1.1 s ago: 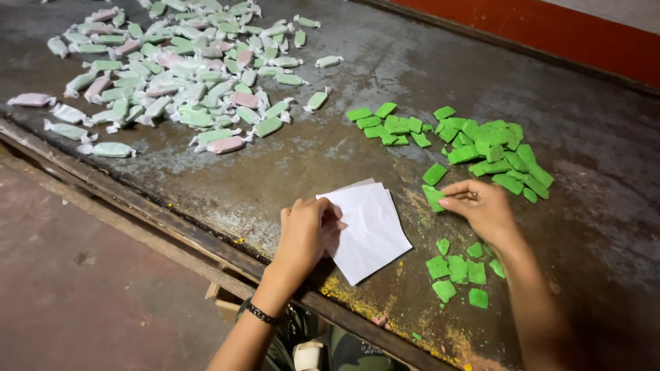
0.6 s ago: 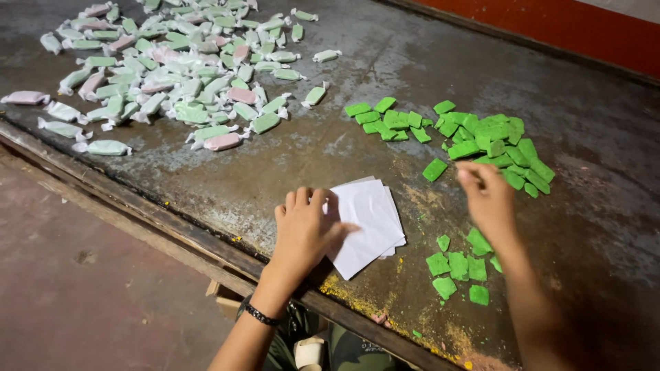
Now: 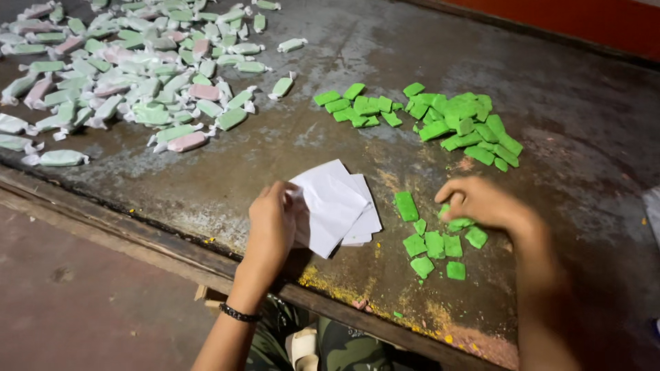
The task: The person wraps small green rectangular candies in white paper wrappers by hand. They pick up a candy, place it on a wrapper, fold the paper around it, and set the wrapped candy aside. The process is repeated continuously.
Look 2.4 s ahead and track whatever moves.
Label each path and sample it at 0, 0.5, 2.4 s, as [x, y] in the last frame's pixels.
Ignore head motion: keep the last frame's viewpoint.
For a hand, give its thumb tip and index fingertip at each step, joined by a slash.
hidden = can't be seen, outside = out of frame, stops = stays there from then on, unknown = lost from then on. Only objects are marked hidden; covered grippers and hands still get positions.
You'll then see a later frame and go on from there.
green rectangular candy: [454, 217] [425, 188] [306, 206]
white paper wrapper: [327, 206] [328, 207] [310, 193]
left hand: [291, 206]/[297, 192] [297, 200]/[295, 200] [295, 214]/[277, 186]
right hand: [443, 220]/[436, 203] [439, 188]/[437, 180] outside

